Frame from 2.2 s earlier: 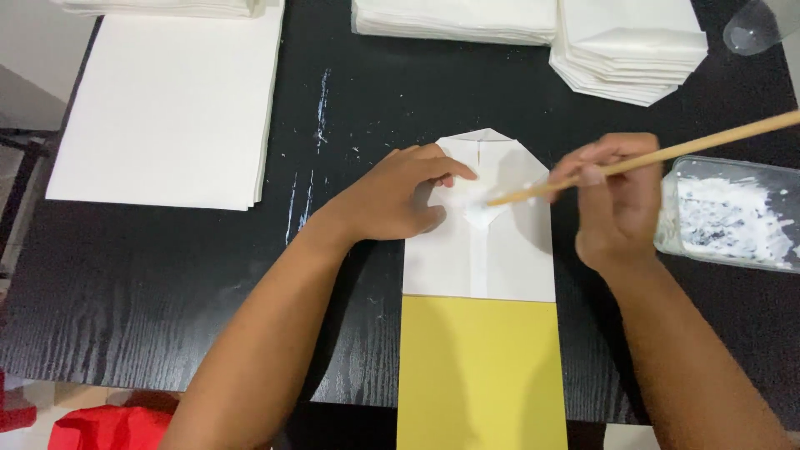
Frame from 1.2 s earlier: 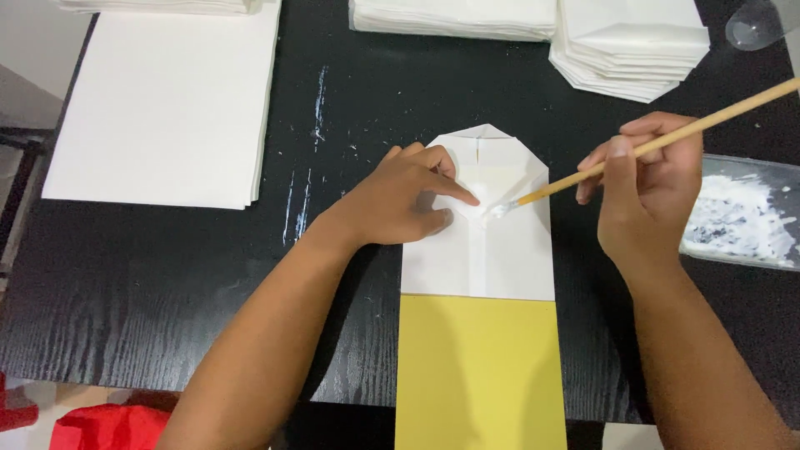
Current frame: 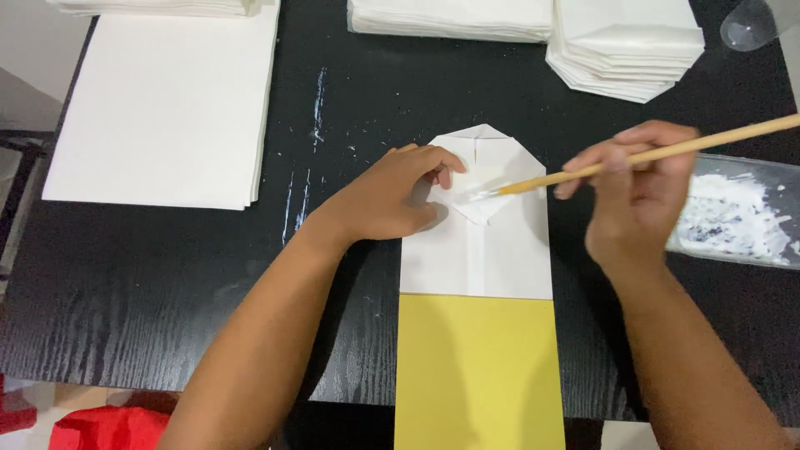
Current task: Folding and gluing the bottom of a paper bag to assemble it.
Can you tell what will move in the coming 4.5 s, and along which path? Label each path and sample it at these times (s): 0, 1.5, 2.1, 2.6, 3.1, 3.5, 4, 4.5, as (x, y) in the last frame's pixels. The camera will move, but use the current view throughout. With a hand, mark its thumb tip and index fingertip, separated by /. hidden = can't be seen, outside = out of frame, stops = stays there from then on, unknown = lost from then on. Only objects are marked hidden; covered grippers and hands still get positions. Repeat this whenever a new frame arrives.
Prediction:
long wooden glue brush: (632, 160) outside outside (799, 195) stops
left hand: (433, 210)/(461, 181) (449, 214)/(466, 188) (461, 215)/(481, 180) (446, 194)/(457, 173) (436, 194)/(454, 184) (459, 200)/(477, 167) (452, 209)/(462, 177) (473, 220)/(468, 174)
right hand: (612, 149)/(629, 144) outside outside (532, 190)/(550, 129) (495, 196)/(510, 164) (495, 203)/(491, 197) (500, 216)/(497, 198) (503, 211)/(504, 201)

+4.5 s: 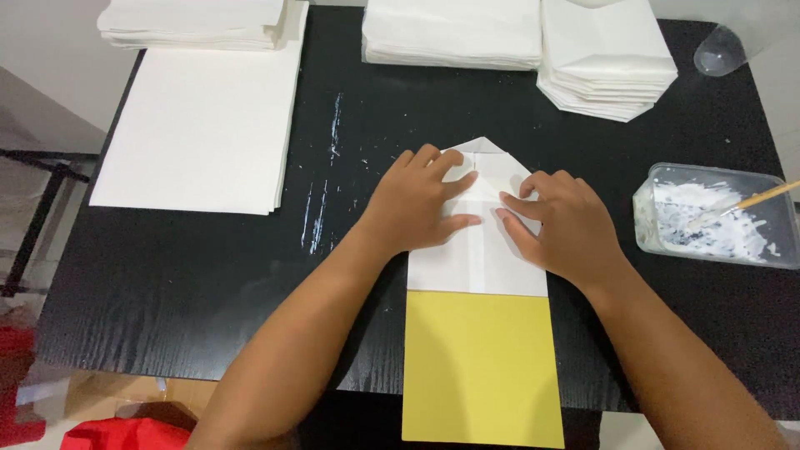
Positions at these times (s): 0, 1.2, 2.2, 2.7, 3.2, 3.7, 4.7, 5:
white paper bag with yellow card insert: (478, 285) (481, 283) (481, 409) (467, 339) (471, 250) (471, 254) (464, 291) (463, 292)
left hand: (477, 220)/(473, 180) (466, 197)/(432, 199) (455, 381)/(464, 341) (442, 275)/(456, 230) (445, 196)/(452, 158) (448, 196)/(446, 165) (453, 191)/(435, 138) (447, 165)/(433, 127)
right hand: (505, 212)/(505, 204) (510, 210)/(513, 206) (515, 396)/(520, 349) (506, 304)/(507, 236) (502, 201)/(491, 163) (485, 174)/(476, 150) (480, 192)/(503, 137) (471, 184)/(497, 128)

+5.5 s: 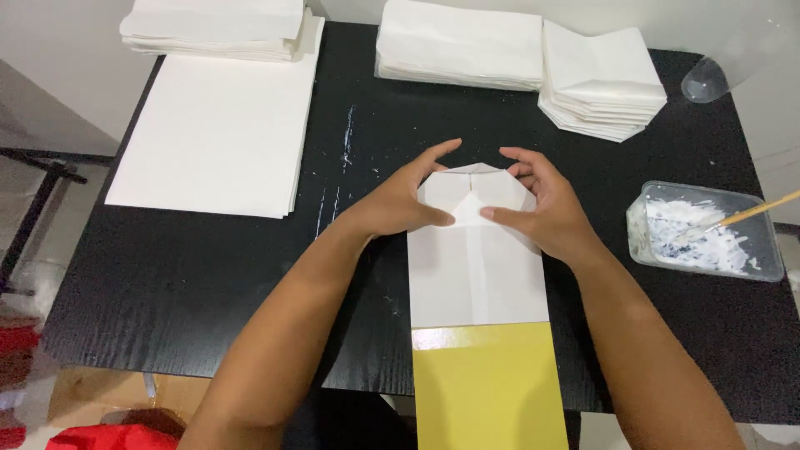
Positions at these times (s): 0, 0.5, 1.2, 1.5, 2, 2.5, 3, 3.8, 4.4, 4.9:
long wooden glue brush: (748, 212) (748, 212) (748, 212) (748, 212) outside outside outside outside outside (683, 155)
left hand: (456, 223)/(459, 148) (453, 233)/(466, 153) (468, 204)/(460, 150) (458, 201)/(463, 155) (465, 201)/(459, 149) (475, 215)/(475, 148) (474, 205)/(471, 148) (477, 221)/(473, 155) (508, 251)/(504, 204) (508, 252)/(504, 192)
right hand: (485, 215)/(503, 154) (489, 218)/(500, 155) (486, 220)/(490, 158) (569, 156)/(580, 123) outside outside outside outside outside (748, 150)/(756, 147)

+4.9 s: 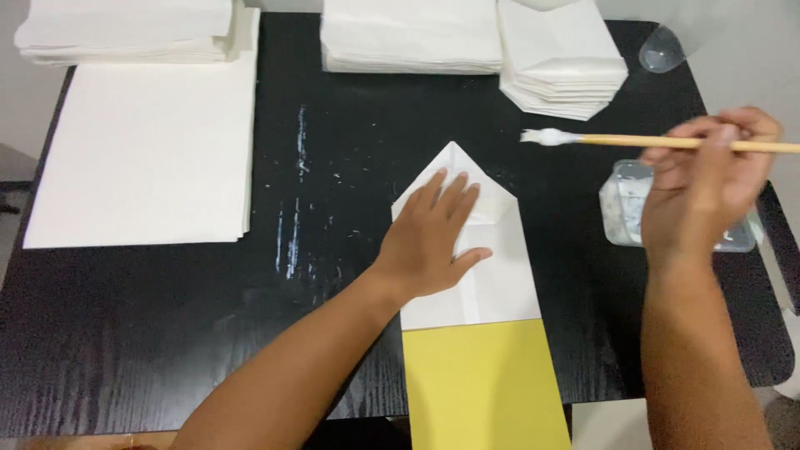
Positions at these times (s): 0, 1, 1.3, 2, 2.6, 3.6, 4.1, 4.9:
long wooden glue brush: (669, 143) (535, 130) (544, 127) (548, 124) (547, 123) (564, 124) (566, 129) (567, 119)
right hand: (722, 124)/(730, 120) (522, 131)/(535, 123) (535, 123)/(546, 117) (540, 114)/(549, 125) (524, 119)/(535, 125) (556, 114)/(564, 113) (540, 127)/(545, 120) (558, 108)/(568, 114)

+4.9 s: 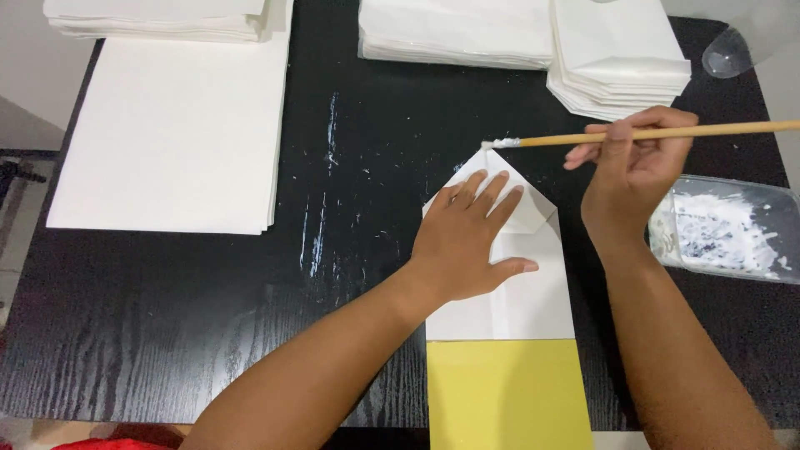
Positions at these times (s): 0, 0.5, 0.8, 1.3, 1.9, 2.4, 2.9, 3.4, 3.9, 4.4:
long wooden glue brush: (645, 134) (652, 143) (657, 152) (664, 159) (678, 164) (661, 158) (656, 153) (741, 175) outside outside
left hand: (535, 264)/(517, 189) (534, 263)/(518, 189) (517, 236)/(509, 190) (512, 235)/(509, 190) (511, 238)/(505, 200) (508, 237)/(502, 207) (508, 240)/(504, 206) (508, 240)/(504, 207) (512, 241)/(515, 206) (505, 230)/(510, 204)
right hand: (622, 115)/(633, 123) (621, 130)/(630, 126) (614, 141)/(626, 130) (607, 148)/(619, 137) (638, 153)/(648, 145) (624, 143)/(643, 138) (612, 136)/(628, 132) (792, 138)/outside outside outside

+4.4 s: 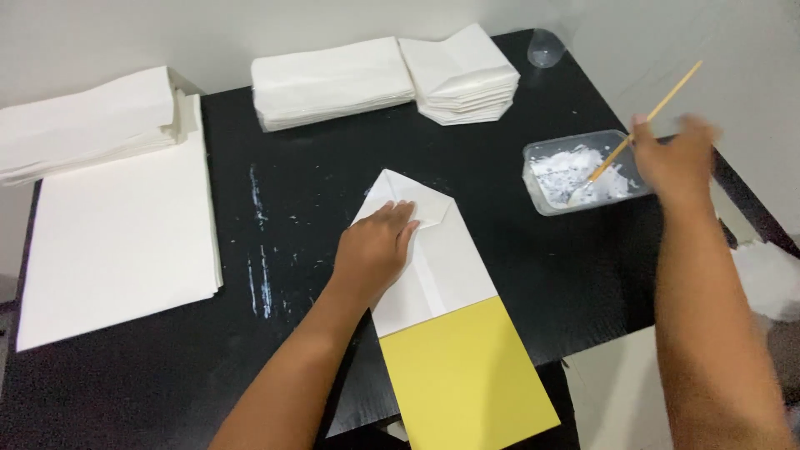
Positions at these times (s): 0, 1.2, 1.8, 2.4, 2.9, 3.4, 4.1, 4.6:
white paper bag with yellow card insert: (436, 305) (424, 301) (424, 296) (423, 298) (422, 297) (423, 298) (426, 302) (426, 307)
left hand: (412, 226)/(412, 205) (393, 220)/(364, 178) (378, 208)/(370, 187) (380, 209)/(376, 181) (374, 210)/(380, 187) (366, 214)/(383, 201) (382, 216)/(366, 180) (387, 221)/(373, 177)
right hand: (637, 118)/(684, 120) (400, 246)/(409, 193) (399, 201)/(399, 182) (399, 198)/(391, 180) (403, 201)/(387, 186) (409, 201)/(392, 192) (411, 208)/(396, 200) (408, 188)/(408, 161)

